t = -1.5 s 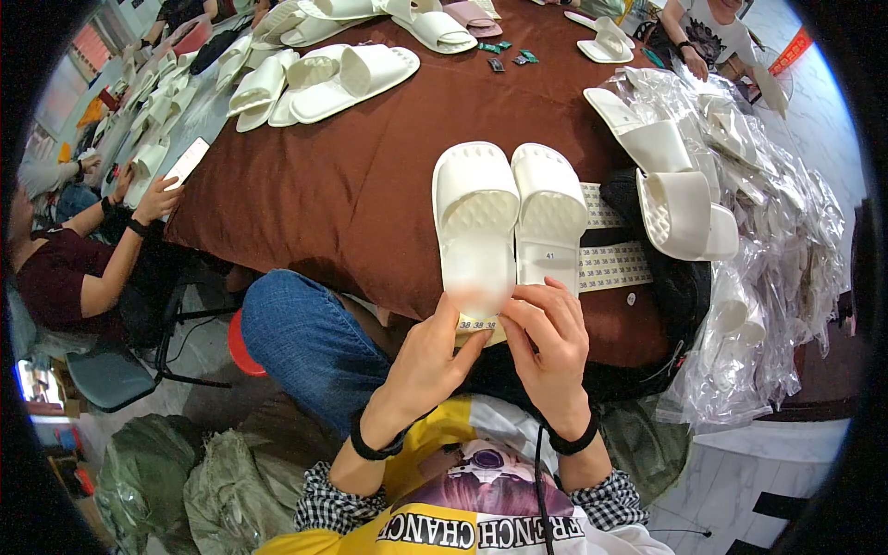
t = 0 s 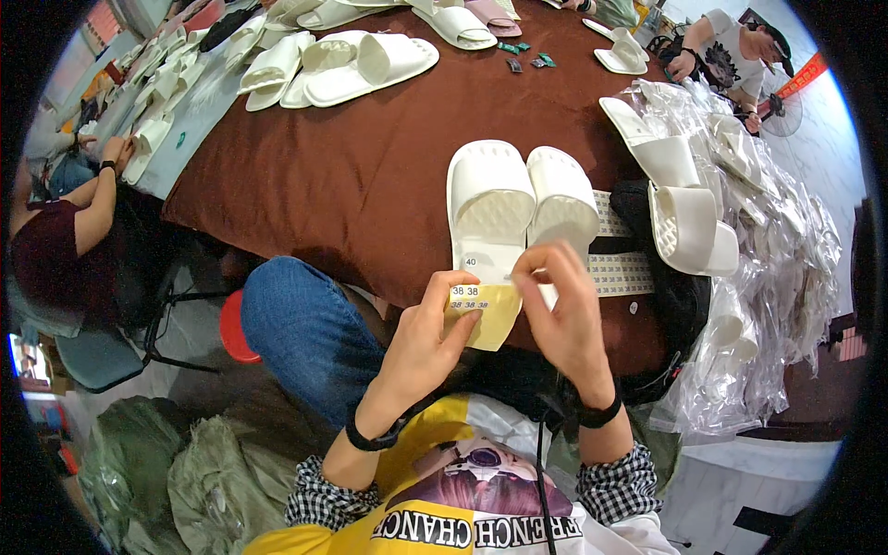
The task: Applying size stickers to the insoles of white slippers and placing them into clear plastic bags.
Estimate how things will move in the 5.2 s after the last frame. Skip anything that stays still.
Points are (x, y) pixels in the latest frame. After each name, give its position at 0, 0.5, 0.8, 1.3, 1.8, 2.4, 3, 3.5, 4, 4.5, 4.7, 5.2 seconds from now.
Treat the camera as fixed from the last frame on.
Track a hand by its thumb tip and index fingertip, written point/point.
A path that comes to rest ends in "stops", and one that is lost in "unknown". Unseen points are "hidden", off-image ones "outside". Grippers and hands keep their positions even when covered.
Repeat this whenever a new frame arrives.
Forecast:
small size 40 sticker: (470, 261) (470, 261) (470, 261) (470, 261) (470, 261) (475, 262) hidden hidden (633, 307) (632, 308) (626, 306) hidden
left hand: (476, 315)/(468, 279) (479, 322)/(478, 291) (481, 321)/(481, 292) (478, 323)/(477, 291) (473, 327)/(479, 297) (469, 331)/(478, 301) (469, 331)/(479, 306) (464, 333)/(472, 304) (462, 327)/(473, 300) (456, 332)/(469, 303) (452, 330)/(464, 302) (466, 328)/(477, 299)
right hand: (518, 279)/(522, 273) (505, 247)/(509, 243) (504, 244)/(509, 245) (502, 240)/(505, 235) (508, 270)/(499, 248) (492, 283)/(488, 261) (477, 269)/(483, 256) (477, 268)/(483, 262) (637, 312)/(639, 311) (637, 308)/(640, 310) (632, 305)/(636, 305) (638, 300)/(645, 299)

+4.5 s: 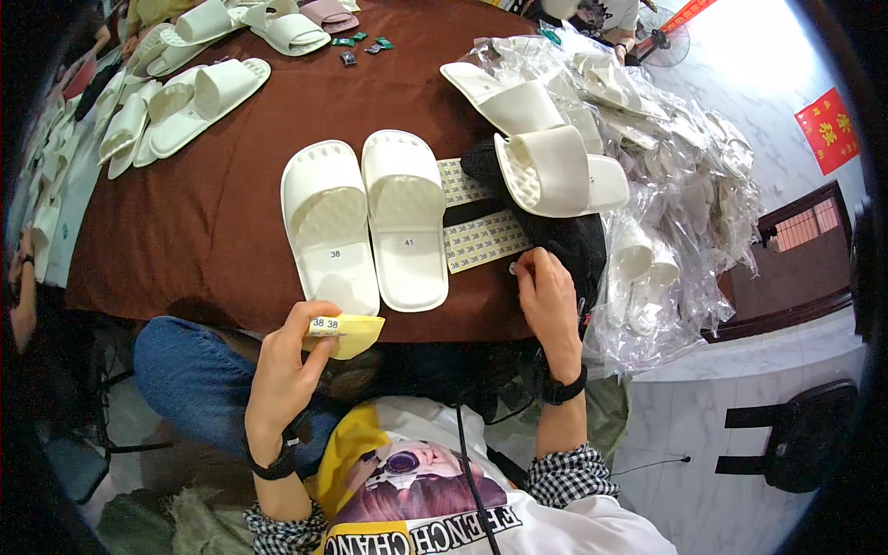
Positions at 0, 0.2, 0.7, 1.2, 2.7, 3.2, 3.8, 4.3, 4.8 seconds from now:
yellow sticker backing sheet: (350, 333) (346, 333) (352, 332) (359, 328) (407, 329) hidden hidden (373, 322) (371, 323)
white slipper: (329, 229) (329, 229) (329, 229) (329, 229) (297, 230) (297, 229) (282, 221) (246, 53) (186, 54)
white slipper: (405, 219) (405, 219) (405, 219) (405, 219) (417, 224) (369, 261) (340, 238) (286, 77) (204, 61)
left hand: (329, 344)/(331, 313) (325, 344)/(326, 313) (336, 338)/(336, 307) (347, 338)/(344, 306) (391, 337)/(396, 314) (402, 345)/(409, 323) (399, 345)/(404, 320) (361, 333)/(364, 307) (349, 335)/(360, 307)
right hand: (523, 265)/(527, 267) (518, 263)/(522, 262) (523, 256)/(530, 254) (495, 259)/(502, 244) (481, 201)/(490, 160) (417, 315)/(392, 232) (357, 244)/(342, 187) (292, 48)/(290, 33) (279, 204)/(261, 183)

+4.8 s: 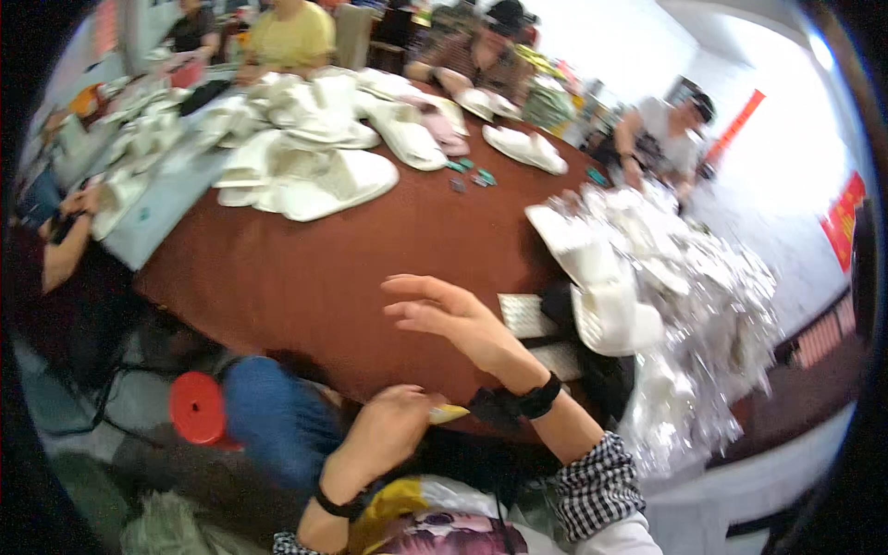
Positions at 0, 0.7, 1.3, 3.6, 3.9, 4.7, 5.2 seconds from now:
yellow sticker backing sheet: (445, 413) (417, 397) (312, 346) (356, 333) stops
white slipper: (612, 319) (591, 318) (515, 382) (417, 358) stops
white slipper: (570, 246) (570, 246) (445, 312) (489, 366) (496, 361) stops
small size 39 sticker: hidden hidden hidden (490, 387) (490, 387) (489, 383) (535, 387)
left hand: (424, 420)/(439, 400) (399, 400)/(397, 362) (311, 378)/(295, 340) (408, 408)/(362, 328) (399, 410)/(362, 330) stops
right hand: (411, 310)/(390, 285) (583, 316)/(605, 290) (525, 389)/(506, 360) (513, 388)/(517, 360) (513, 391)/(512, 366) (493, 383)/(501, 381) (538, 384)/(538, 384)

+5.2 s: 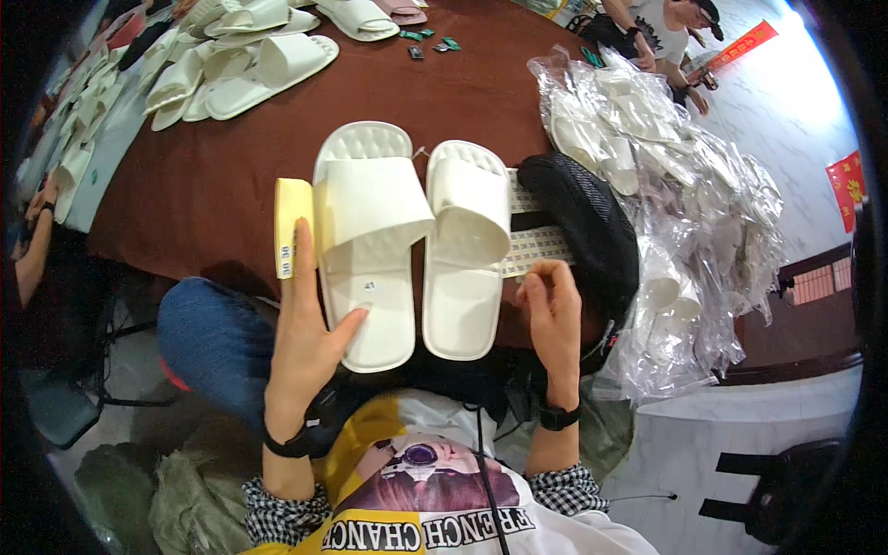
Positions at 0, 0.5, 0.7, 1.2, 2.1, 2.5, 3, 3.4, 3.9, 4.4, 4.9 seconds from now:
yellow sticker backing sheet: (293, 225) (291, 224) (291, 224) (265, 257) (409, 311) (407, 314) (411, 316) (450, 371) stops
small size 39 sticker: (523, 280) (551, 282) (551, 280) (554, 280) hidden hidden hidden hidden hidden hidden hidden
small size 38 sticker: hidden hidden hidden hidden (418, 311) (423, 318) (455, 296) (477, 281) (467, 274) stops
left hand: (354, 313)/(300, 221) (351, 313)/(298, 220) (354, 314)/(299, 222) (263, 292)/(243, 251) (402, 331)/(398, 289) (409, 331)/(406, 299) (410, 328)/(405, 297) (426, 371)/(442, 351) stops
right hand: (527, 277)/(528, 277) (557, 280)/(565, 280) (558, 276)/(565, 275) (562, 275)/(566, 273) (439, 329)/(435, 303) (429, 326)/(428, 304) (439, 325)/(441, 315) (484, 282)/(487, 277) (475, 276)/(479, 273) (473, 270)/(482, 264) (472, 271)/(481, 266)

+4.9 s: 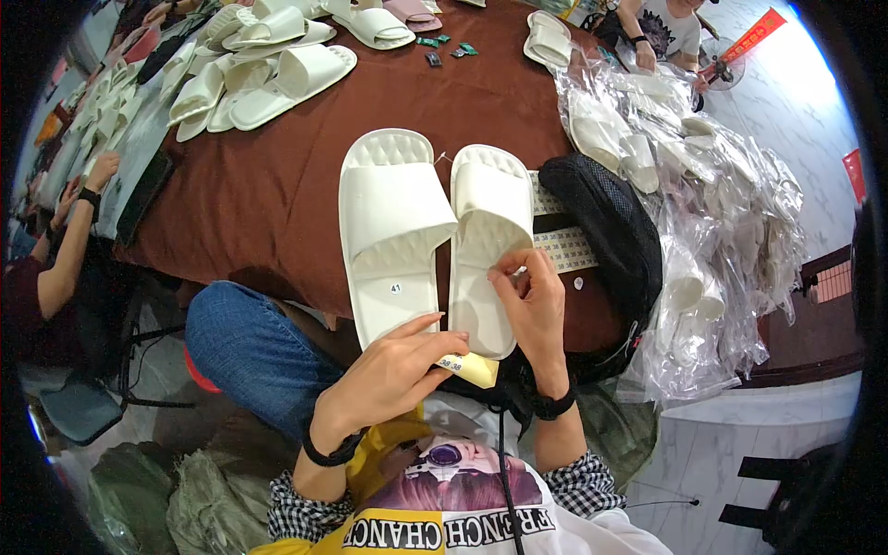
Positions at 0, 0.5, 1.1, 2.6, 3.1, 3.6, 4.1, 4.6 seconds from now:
yellow sticker backing sheet: (470, 368) (469, 366) (469, 366) (474, 367) (466, 361) (480, 358) (470, 343) (441, 326)
white slipper: (393, 244) (393, 244) (393, 244) (393, 244) (394, 239) (415, 230) (361, 211) (288, 48)
white slipper: (490, 247) (490, 247) (490, 247) (490, 247) (492, 233) (497, 216) (447, 198) (352, 74)
left hand: (446, 372)/(462, 350) (443, 369)/(462, 347) (444, 369)/(462, 346) (451, 371)/(467, 349) (449, 364)/(458, 337) (459, 365)/(467, 338) (450, 354)/(456, 325) (418, 341)/(423, 312)

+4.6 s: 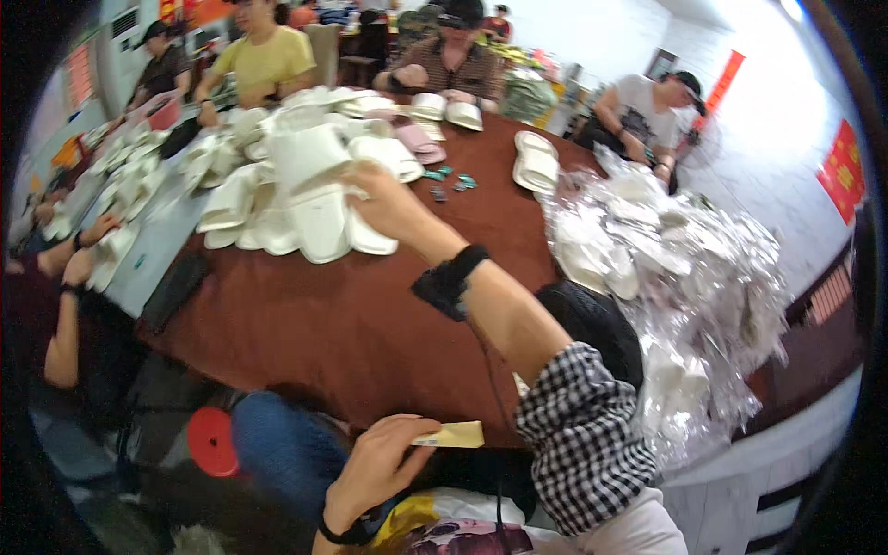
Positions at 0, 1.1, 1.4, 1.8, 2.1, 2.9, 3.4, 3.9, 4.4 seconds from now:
yellow sticker backing sheet: (451, 436) (448, 440) (448, 436) (444, 434) (440, 422) (443, 421) (439, 419) (331, 380) (298, 367)
white slipper: (311, 180) (337, 230) stops
white slipper: (365, 208) (396, 207) stops
white slipper: (537, 153) (537, 153) (537, 153) (537, 153) (537, 153) (535, 149) (500, 172) (448, 248) (419, 303)
white slipper: (536, 172) (536, 172) (536, 172) (536, 172) (536, 172) (533, 170) (492, 193) (407, 309) (379, 390)
white slippers in a clear plastic bag: (590, 254) (564, 240) (562, 237) (560, 242) (584, 241) stops
left hand: (432, 449)/(436, 426) (430, 450)/(434, 431) (429, 448)/(431, 430) (426, 446)/(427, 427) (427, 430)/(425, 411) (428, 434)/(425, 414) (426, 429)/(422, 408) (338, 417)/(331, 386) (351, 406)/(294, 360)
right hand: (345, 196)/(339, 178) (579, 281)/(585, 258) (579, 287)/(581, 269) (554, 229)/(557, 229) (503, 238)/(498, 223) (532, 194)/(537, 181) (487, 239)/(498, 223) (460, 319)/(466, 287) (424, 383)/(417, 344)

